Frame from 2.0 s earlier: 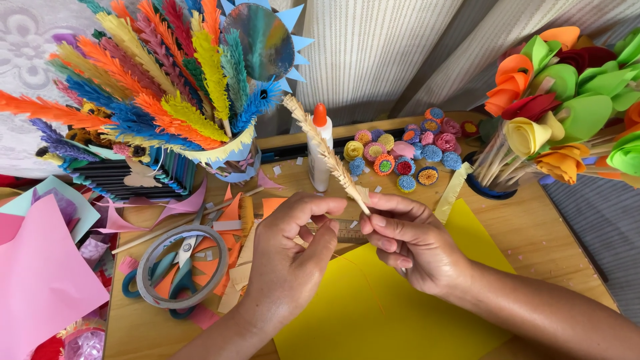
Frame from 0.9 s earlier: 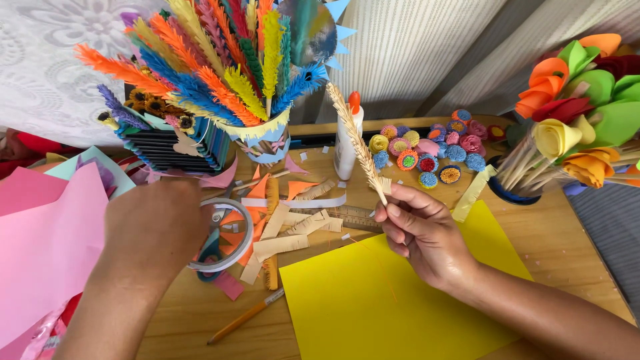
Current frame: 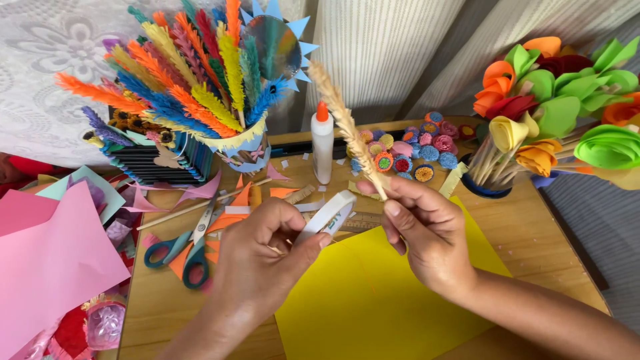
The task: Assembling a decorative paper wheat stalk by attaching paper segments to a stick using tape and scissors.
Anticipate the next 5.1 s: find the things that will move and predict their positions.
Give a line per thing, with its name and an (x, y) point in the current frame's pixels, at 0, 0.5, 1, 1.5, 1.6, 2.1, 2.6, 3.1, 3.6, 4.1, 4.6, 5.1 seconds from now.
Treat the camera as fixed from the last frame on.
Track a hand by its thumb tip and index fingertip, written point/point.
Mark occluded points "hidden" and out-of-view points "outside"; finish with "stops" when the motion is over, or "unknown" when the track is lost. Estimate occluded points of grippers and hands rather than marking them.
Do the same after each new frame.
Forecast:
tan paper wheat stalk on a stick: (361, 153) (343, 161) (338, 163) (335, 166) (336, 165) (332, 168) (332, 168) (329, 174) (327, 174) (326, 175) (326, 174) (336, 165)
roll of white tape: (326, 220) (336, 228) (341, 239) (337, 257) (336, 256) (334, 259) stops
teal-handled scissors: (192, 242) (192, 242) (192, 242) (192, 242) (192, 242) (187, 246) (182, 235) (257, 236) (280, 226) (283, 226) (284, 224) (281, 232)
left hand: (323, 236)/(297, 246) (347, 245)/(321, 249) (359, 260)/(348, 230) (197, 255)/(189, 259) (185, 269)/(177, 254) (177, 271)/(166, 263) (176, 285)/(163, 225) (220, 256)/(260, 213) (241, 241)/(275, 249) (265, 243)/(280, 253) (244, 240)/(258, 251) (242, 264)/(247, 258)
right hand: (389, 208)/(381, 180) (383, 213)/(377, 189) (377, 211)/(368, 188) (374, 214)/(362, 192) (374, 215)/(363, 191) (372, 214)/(361, 195) (372, 215)/(360, 194) (371, 219)/(358, 198) (371, 222)/(360, 199) (370, 222)/(358, 202) (371, 222)/(359, 200) (371, 215)/(357, 194)

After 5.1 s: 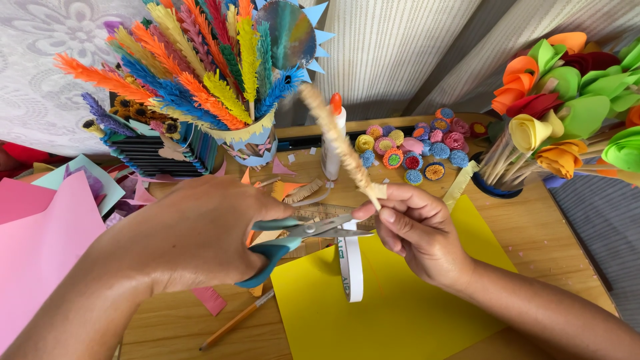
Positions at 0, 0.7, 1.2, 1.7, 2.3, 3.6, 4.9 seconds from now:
tan paper wheat stalk on a stick: (350, 160) (361, 153) (358, 157) (357, 157) (367, 139) (359, 150) (375, 146)
roll of white tape: (350, 261) (310, 276) stops
teal-handled scissors: (296, 231) (213, 237) stops
small piece of white tape: hidden (361, 210) (361, 217) (365, 217) (395, 203) (406, 218) (394, 190)
left hand: (253, 262)/(258, 256) (185, 270)/(200, 222) (341, 229)/(341, 215) (356, 221)/(358, 224) (365, 218)/(385, 203) (389, 228)/(398, 219) (387, 194)/(382, 202)
right hand: (385, 214)/(371, 191) (390, 207)/(385, 183) (392, 217)/(384, 189) (392, 216)/(388, 191) (397, 205)/(393, 175) (401, 205)/(399, 192) (415, 201)/(400, 184)

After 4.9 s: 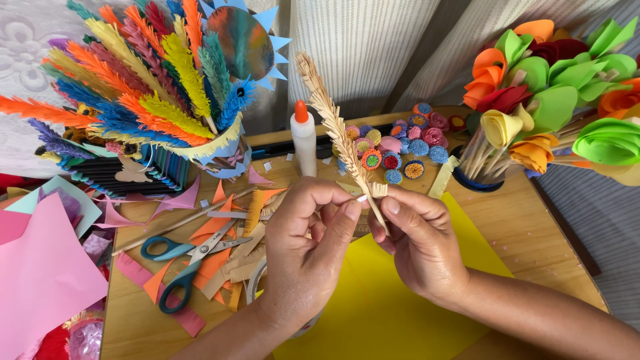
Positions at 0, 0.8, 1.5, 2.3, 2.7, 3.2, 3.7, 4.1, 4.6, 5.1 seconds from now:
tan paper wheat stalk on a stick: (346, 150) (342, 155) (337, 158) (336, 160) (340, 160) (348, 150) (348, 150) (327, 171) stops
small piece of white tape: (362, 199) (369, 207) (370, 205) (370, 204) (370, 204) (376, 188) (377, 187) (363, 202) hidden hidden
left hand: (355, 204)/(351, 212) (363, 215)/(361, 212) (360, 214)/(359, 210) (359, 208)/(357, 204) (358, 207)/(356, 203) (346, 232)/(367, 189) (330, 220)/(341, 174) (349, 201)/(333, 205) (346, 199)/(340, 202) (345, 199)/(344, 198)
right hand: (390, 206)/(374, 188) (386, 206)/(373, 192) (387, 212)/(376, 198) (381, 220)/(376, 200) (378, 212)/(378, 200) (383, 197)/(376, 183) (385, 192)/(372, 182) (369, 207)/(353, 204) (368, 202)/(364, 197) (364, 201)/(360, 195)

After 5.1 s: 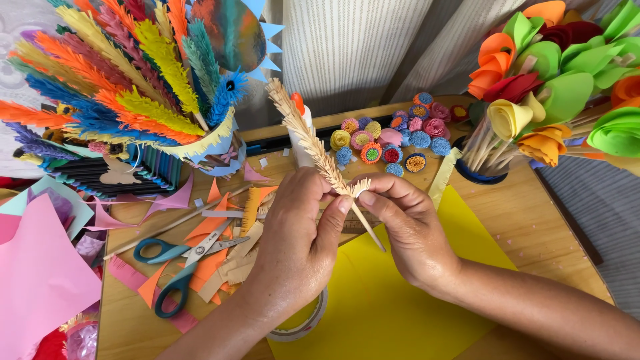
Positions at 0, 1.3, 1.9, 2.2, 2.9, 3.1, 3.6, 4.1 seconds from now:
tan paper wheat stalk on a stick: (326, 165) (335, 168) (336, 172) (342, 175) (337, 172) (331, 171) (336, 178) (330, 176)
left hand: (346, 197)/(344, 195) (350, 202)/(342, 207) (349, 204)/(341, 212) (356, 210)/(344, 217) (356, 206)/(346, 213) (352, 203)/(339, 215) (354, 212)/(356, 217) (346, 204)/(341, 213)
right hand: (365, 197)/(360, 191) (366, 203)/(367, 199) (366, 208)/(368, 201) (370, 212)/(374, 211) (371, 209)/(371, 206) (403, 199)/(403, 182) (375, 210)/(370, 208) (367, 222)/(366, 199)

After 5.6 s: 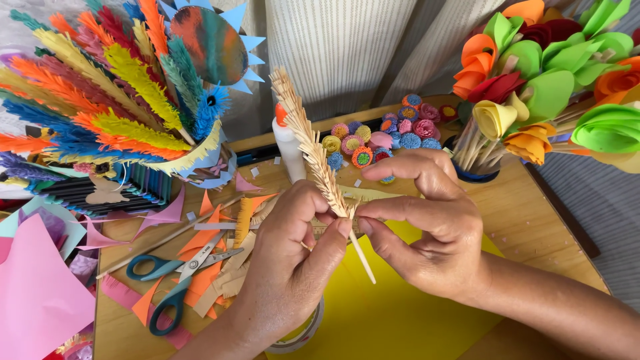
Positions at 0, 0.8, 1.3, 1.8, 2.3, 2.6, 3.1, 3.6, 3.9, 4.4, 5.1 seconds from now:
tan paper wheat stalk on a stick: (327, 182) (341, 185) (341, 184) (344, 184) (343, 185) (345, 184) (344, 185) (313, 170) (310, 166) (351, 191) (370, 199)
left hand: (345, 222)/(331, 229) (348, 227)/(340, 230) (351, 226)/(346, 228) (350, 225)/(343, 228) (349, 227)/(343, 229) (348, 228)/(338, 228) (351, 229)/(350, 229) (332, 210)/(320, 222) (330, 207)/(317, 220) (353, 236)/(372, 233) (362, 239)/(372, 234)
right hand: (363, 219)/(358, 213) (363, 221)/(359, 217) (364, 221)/(359, 216) (363, 222)/(357, 216) (367, 218)/(357, 217) (364, 222)/(355, 217) (367, 218)/(359, 216) (373, 178)/(372, 180) (366, 185)/(376, 195) (373, 213)/(352, 193) (374, 233)/(355, 212)

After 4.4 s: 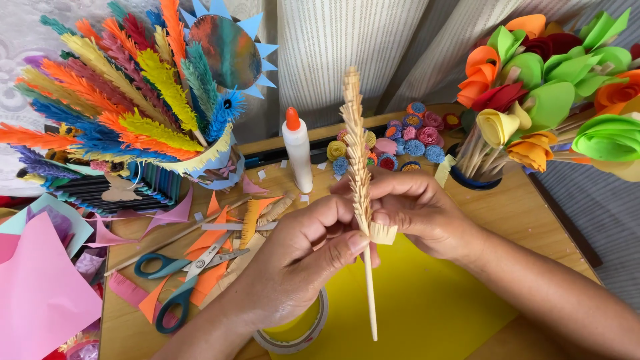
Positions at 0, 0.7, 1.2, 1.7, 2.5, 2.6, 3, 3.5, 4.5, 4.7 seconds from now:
tan paper wheat stalk on a stick: (360, 195) (379, 203) (404, 176) (409, 175) (402, 170) (405, 168) (412, 170) (398, 170) stops
left hand: (362, 239)/(380, 237) (371, 242)/(380, 237) (371, 241)/(380, 238) (377, 244)/(381, 249) (377, 237)/(378, 239) (375, 236)/(383, 236) (383, 248)/(398, 250) (384, 245)/(379, 260) (382, 245)/(370, 256) (383, 245)/(369, 257)
right hand: (380, 217)/(360, 198) (383, 237)/(363, 216) (391, 212)/(380, 190) (393, 218)/(381, 211) (391, 207)/(381, 205) (397, 202)/(389, 200) (405, 207)/(382, 210) (396, 205)/(380, 205) (392, 212)/(377, 208) (390, 212)/(377, 206)

